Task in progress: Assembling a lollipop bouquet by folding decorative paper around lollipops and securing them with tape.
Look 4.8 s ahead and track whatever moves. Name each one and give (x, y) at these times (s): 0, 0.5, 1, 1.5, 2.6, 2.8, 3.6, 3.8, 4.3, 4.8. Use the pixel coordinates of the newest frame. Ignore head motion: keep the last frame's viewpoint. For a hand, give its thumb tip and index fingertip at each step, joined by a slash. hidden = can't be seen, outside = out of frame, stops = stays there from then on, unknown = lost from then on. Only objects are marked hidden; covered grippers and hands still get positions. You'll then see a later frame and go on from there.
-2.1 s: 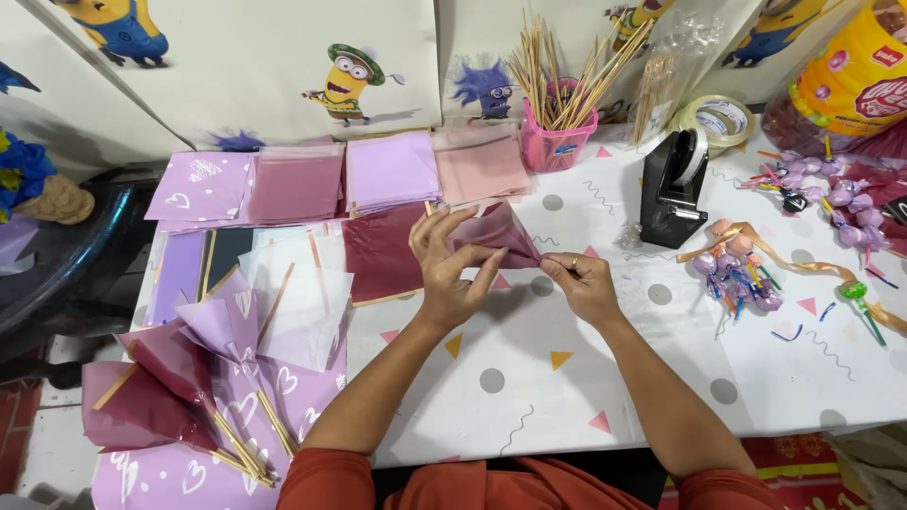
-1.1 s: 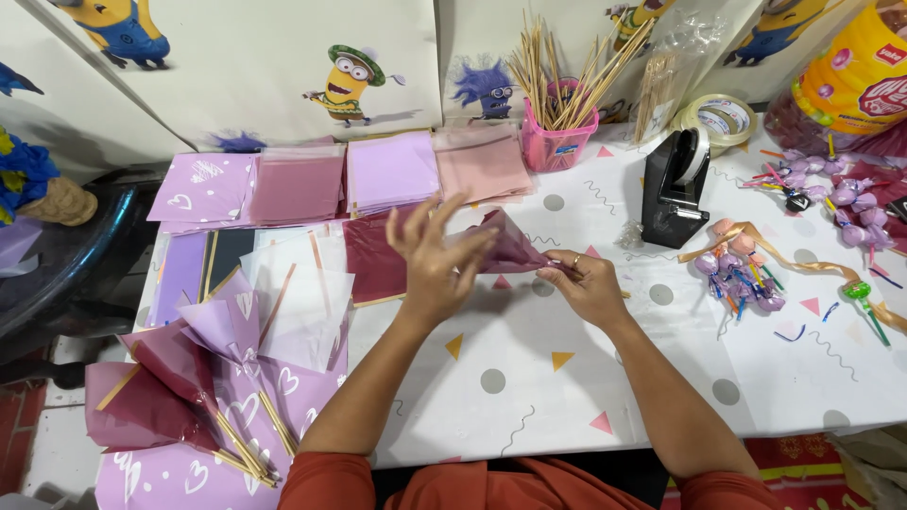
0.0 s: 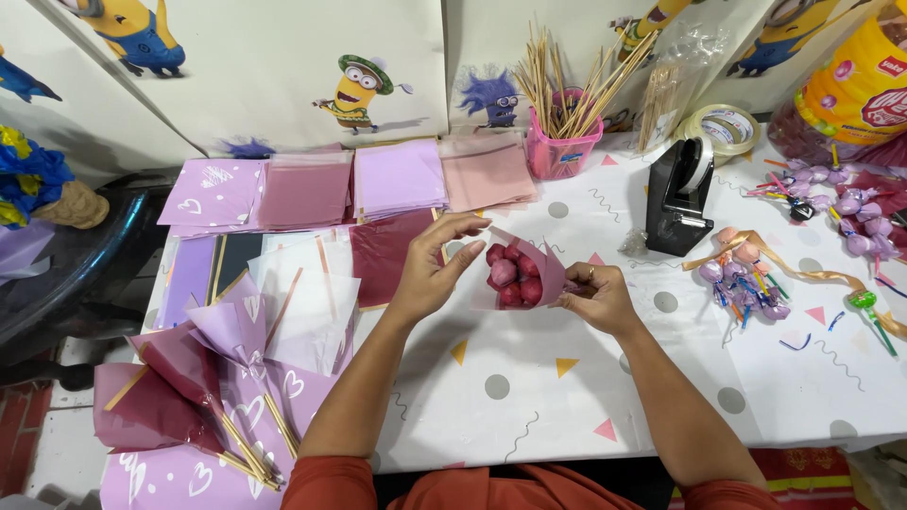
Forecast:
red lollipop bouquet wrapped in translucent mauve paper: (524, 272) (515, 293) (535, 294) (536, 303) (551, 292) (546, 293) (535, 297) (533, 297) (534, 291) (540, 295)
left hand: (481, 243)/(486, 221) (492, 255)/(485, 229) (516, 292)/(535, 262) (527, 312)/(552, 253) (511, 282)/(515, 280) (512, 281)/(516, 282) (501, 279)/(512, 286) (503, 280)/(515, 290) (514, 301)/(522, 283) (524, 300)/(525, 282)
right hand: (545, 299)/(560, 293) (541, 312)/(554, 300) (562, 308)/(568, 305) (557, 289)/(554, 289) (570, 288)/(561, 277) stops

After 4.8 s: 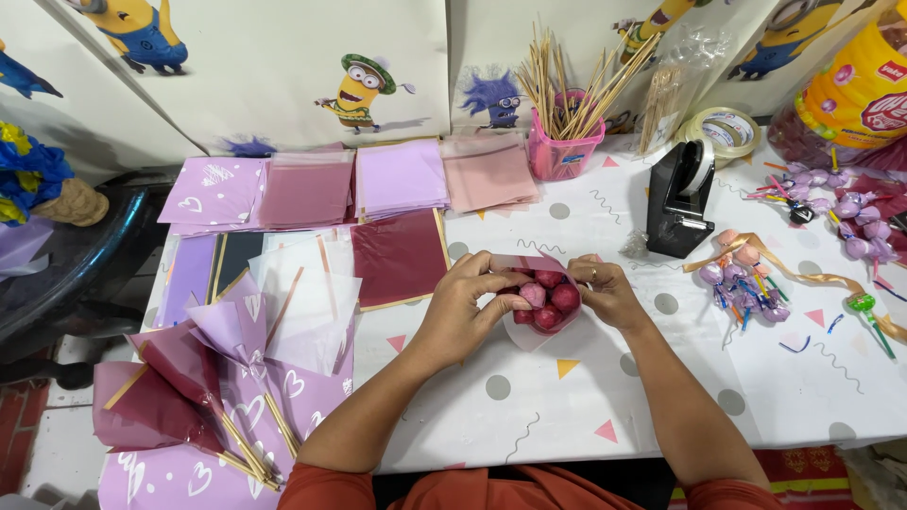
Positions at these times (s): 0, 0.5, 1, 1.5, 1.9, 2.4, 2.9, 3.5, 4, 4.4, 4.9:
red lollipop bouquet wrapped in translucent mauve paper: (543, 296) (545, 295) (554, 288) (557, 286) (557, 286) (556, 289) (554, 292) (552, 287) (548, 284) (553, 278) (564, 272)
left hand: (528, 300)/(528, 282) (536, 298)/(525, 281) (506, 281)/(513, 261) (516, 274)/(520, 263) (532, 289)/(537, 268) (532, 301)/(545, 268) (531, 302)/(544, 266) (527, 300)/(540, 271) (524, 298)/(521, 300) (522, 294)/(536, 298) (549, 345)/(561, 288)
right hand: (567, 289)/(560, 293) (572, 284)/(564, 293) (575, 283)/(567, 281) (575, 284)/(576, 287) (576, 283)/(572, 280) (574, 285)/(573, 284) (573, 279)/(572, 286) (576, 272)/(572, 286) (576, 272)/(566, 284) (578, 269)/(568, 276) (579, 270)/(575, 270)

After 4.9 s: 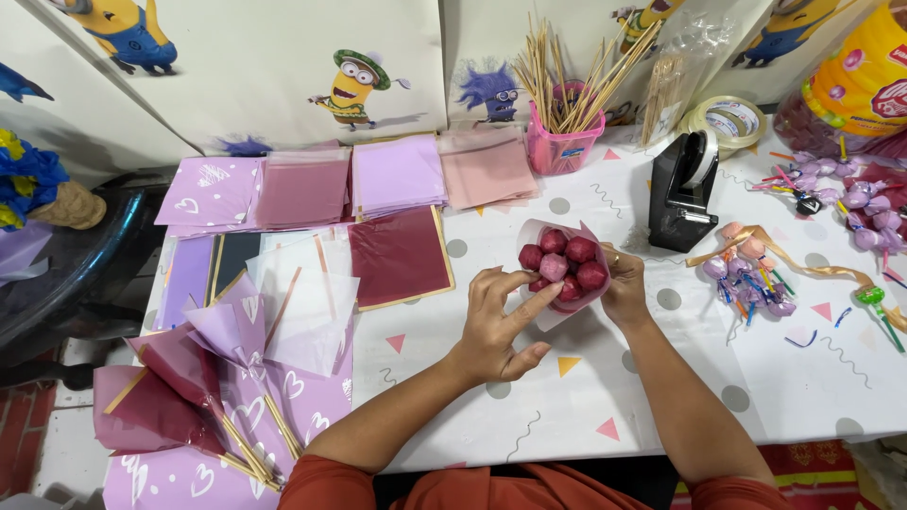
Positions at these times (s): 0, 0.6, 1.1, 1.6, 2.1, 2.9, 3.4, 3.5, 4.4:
red lollipop bouquet wrapped in translucent mauve paper: (563, 269) (564, 272) (556, 278) (540, 280) (524, 265) (522, 276) (531, 310) stops
left hand: (547, 345)/(559, 286) (546, 338)/(563, 290) (537, 289)/(521, 274) (532, 291)/(497, 223) (505, 266)/(512, 243) (512, 287)/(518, 248) (529, 321)/(546, 259) (526, 319)/(544, 261) (528, 323)/(538, 273)
right hand: (579, 267)/(575, 266) (580, 267)/(577, 265) (578, 267)/(571, 270) (570, 273)/(566, 281) (558, 297)/(558, 289) (566, 285)/(560, 280) (565, 282)/(554, 280) stops

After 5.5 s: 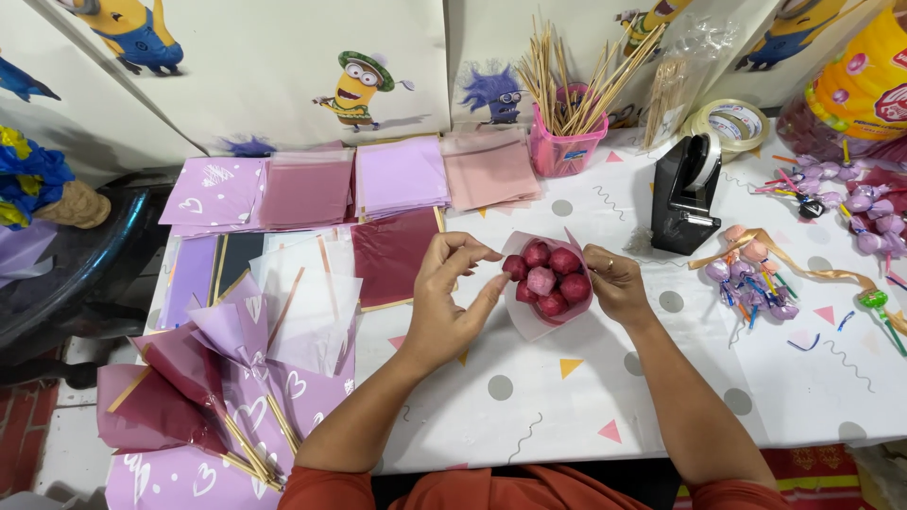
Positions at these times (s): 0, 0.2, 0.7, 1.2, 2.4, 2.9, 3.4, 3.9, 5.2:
left hand: (505, 275)/(498, 260) (527, 294)/(507, 256) (525, 302)/(510, 261) (530, 304)/(516, 256) (523, 295)/(515, 256) (521, 296)/(515, 250) (531, 296)/(512, 264) (534, 301)/(513, 270) (529, 301)/(508, 277)

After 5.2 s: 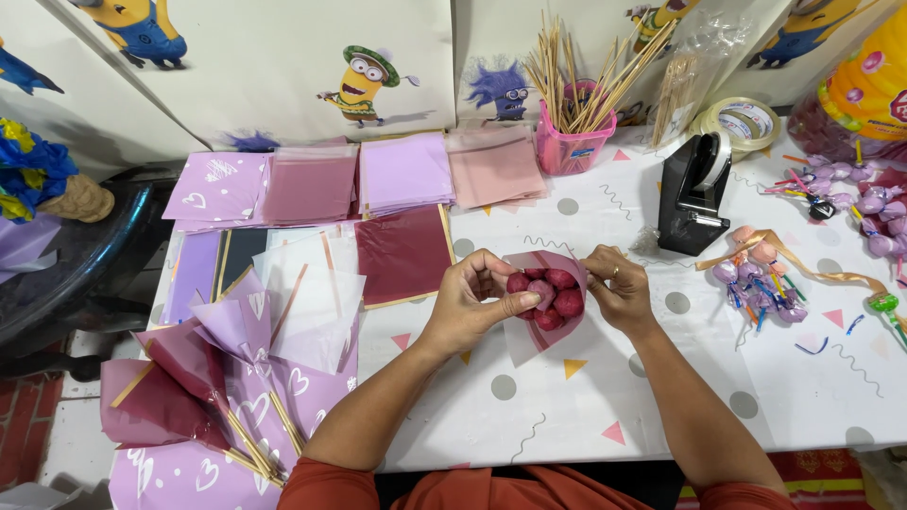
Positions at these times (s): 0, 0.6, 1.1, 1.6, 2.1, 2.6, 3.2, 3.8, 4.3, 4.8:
red lollipop bouquet wrapped in translucent mauve paper: (546, 295) (546, 295) (546, 292) (555, 296) (512, 268) (513, 245) (520, 237) (520, 237) (512, 247) (513, 251)
left hand: (535, 302)/(514, 278) (537, 300)/(514, 276) (538, 298)/(516, 274) (494, 271)/(516, 229) (561, 314)/(529, 275) (538, 284)/(436, 218) (527, 272)/(510, 273) (532, 281)/(512, 267) (523, 268)/(514, 276) (520, 272)/(513, 280)
right hand: (581, 274)/(571, 272) (581, 273)/(571, 271) (579, 273)/(569, 269) (584, 275)/(575, 284) (558, 277)/(549, 294) (554, 280)/(546, 277) (561, 271)/(550, 275) (563, 271)/(551, 278) (551, 271)/(541, 275) (554, 275)/(545, 279)

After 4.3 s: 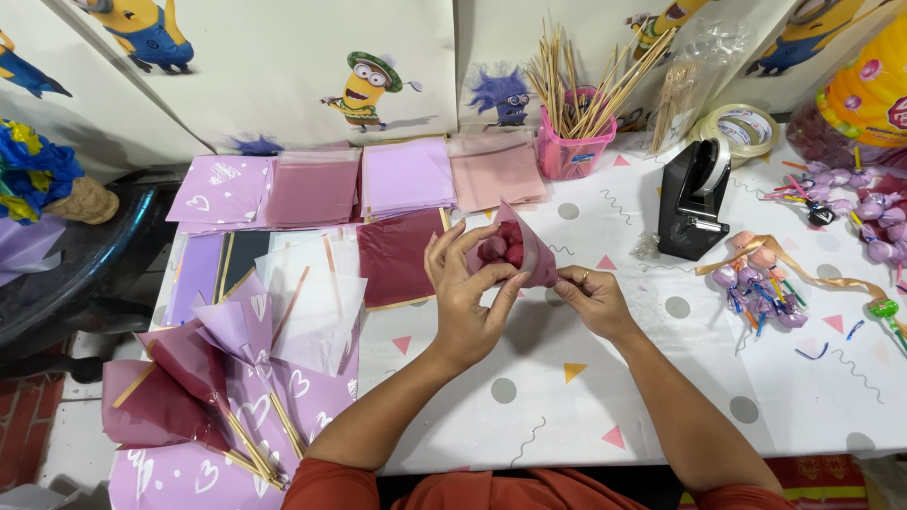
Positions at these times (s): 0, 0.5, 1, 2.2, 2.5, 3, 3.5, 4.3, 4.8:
red lollipop bouquet wrapped in translucent mauve paper: (513, 251) (514, 255) (526, 240) (525, 242) (526, 243) (518, 247) (519, 246) (536, 241) (544, 248)
left hand: (524, 272)/(515, 280) (521, 276)/(514, 284) (529, 291)/(509, 285) (522, 280)/(515, 281) (522, 278)/(515, 279) (528, 283)/(523, 283) (528, 283)/(521, 287) (514, 284)/(509, 286) (451, 255)/(465, 237)
right hand: (551, 275)/(541, 279) (554, 279)/(545, 284) (573, 274)/(563, 281) (569, 277)/(560, 282) (568, 276)/(559, 282) (563, 278)/(555, 283) (565, 278)/(554, 283) (582, 272)/(568, 281) (584, 276)/(577, 292)

